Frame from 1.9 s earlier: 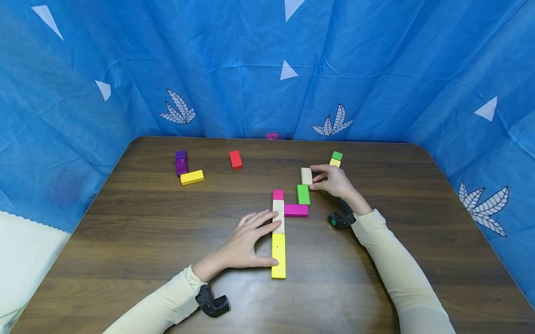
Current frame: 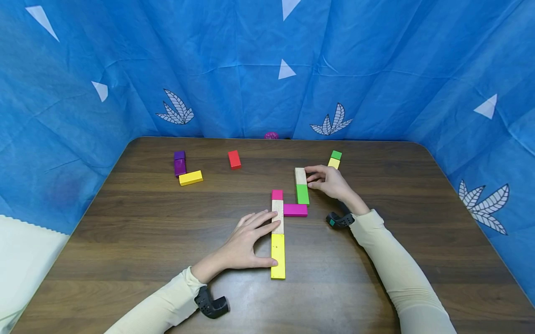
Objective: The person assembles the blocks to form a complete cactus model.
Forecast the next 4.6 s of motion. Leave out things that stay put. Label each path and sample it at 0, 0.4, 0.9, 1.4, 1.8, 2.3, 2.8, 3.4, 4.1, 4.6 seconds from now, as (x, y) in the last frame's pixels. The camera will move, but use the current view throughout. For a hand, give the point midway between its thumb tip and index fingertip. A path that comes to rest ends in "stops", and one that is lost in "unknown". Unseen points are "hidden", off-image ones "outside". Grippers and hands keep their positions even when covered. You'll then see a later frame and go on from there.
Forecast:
red block: (234, 160) (234, 160) (234, 160) (234, 160) (234, 160) (234, 160) (234, 160) (236, 160) (238, 160) (266, 166)
left hand: (279, 244) (279, 244) (280, 245) (280, 245) (280, 244) (248, 182) (229, 158) (230, 160) (233, 159) (260, 165)
right hand: (307, 177) (308, 175) (305, 191) (303, 195) unknown

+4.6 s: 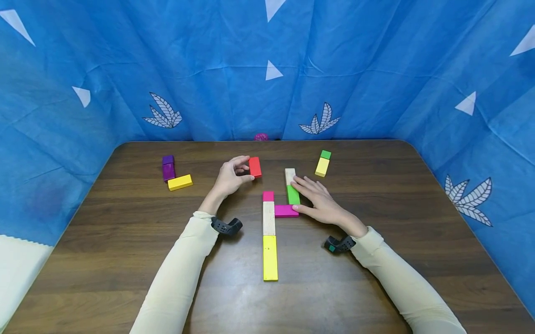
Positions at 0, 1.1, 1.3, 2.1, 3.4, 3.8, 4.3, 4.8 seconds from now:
red block: (255, 167) (264, 180) stops
left hand: (250, 167) (259, 179) (259, 181) (262, 181) (260, 180) (253, 174) (250, 175) (264, 204)

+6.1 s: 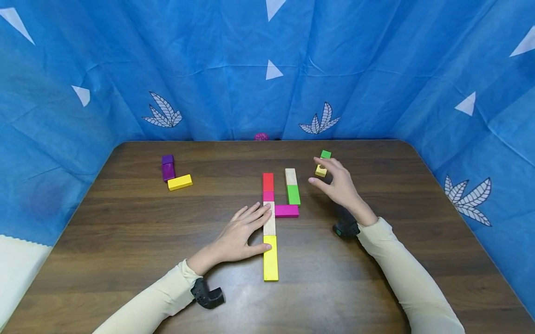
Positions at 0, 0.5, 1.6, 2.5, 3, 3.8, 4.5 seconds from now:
pale yellow block: (321, 169) (321, 169) (322, 166) (317, 158) (286, 151) (269, 162) (268, 165)
right hand: (312, 170) (328, 162) (327, 167) (323, 157) (290, 150) (272, 161) (270, 164)

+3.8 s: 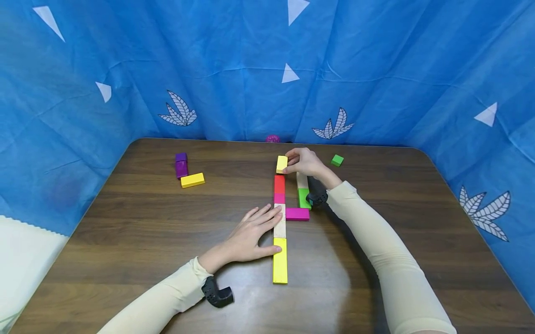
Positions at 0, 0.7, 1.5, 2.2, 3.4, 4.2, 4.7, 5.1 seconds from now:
small green cube: (338, 161) (338, 161) (338, 161) (338, 161) (338, 161) (336, 159) (335, 156) (319, 142)
right hand: (284, 163) (282, 166) (282, 165) (283, 163) (344, 154) (342, 157) (340, 153) (323, 140)

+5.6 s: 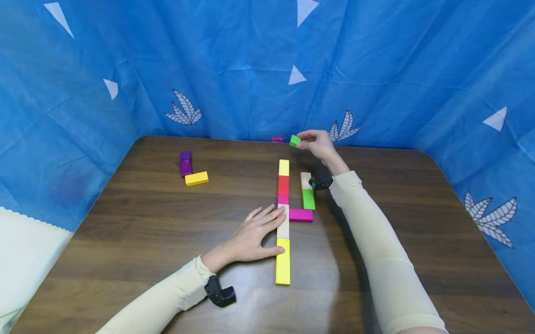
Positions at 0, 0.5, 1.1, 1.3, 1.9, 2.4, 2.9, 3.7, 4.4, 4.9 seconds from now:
small green cube: (295, 141) (285, 151) (285, 155) stops
right hand: (298, 139) (287, 149) (287, 153) (286, 153) (287, 154) (293, 148) (308, 153) (312, 196) (307, 202) (307, 203)

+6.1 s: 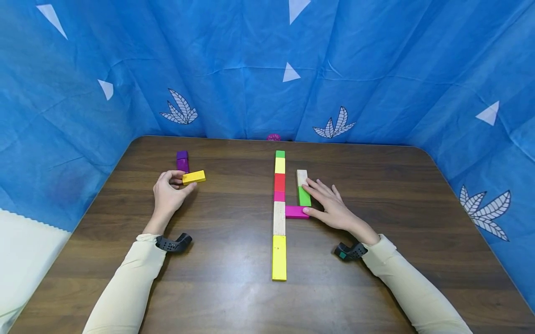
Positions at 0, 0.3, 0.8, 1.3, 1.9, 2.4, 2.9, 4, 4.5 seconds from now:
golden yellow block: (194, 177) (194, 177) (193, 178) (194, 177) (213, 178) (246, 179) (262, 183) stops
left hand: (185, 179) (184, 180) (182, 181) (182, 180) (202, 181) (235, 180) (251, 183) stops

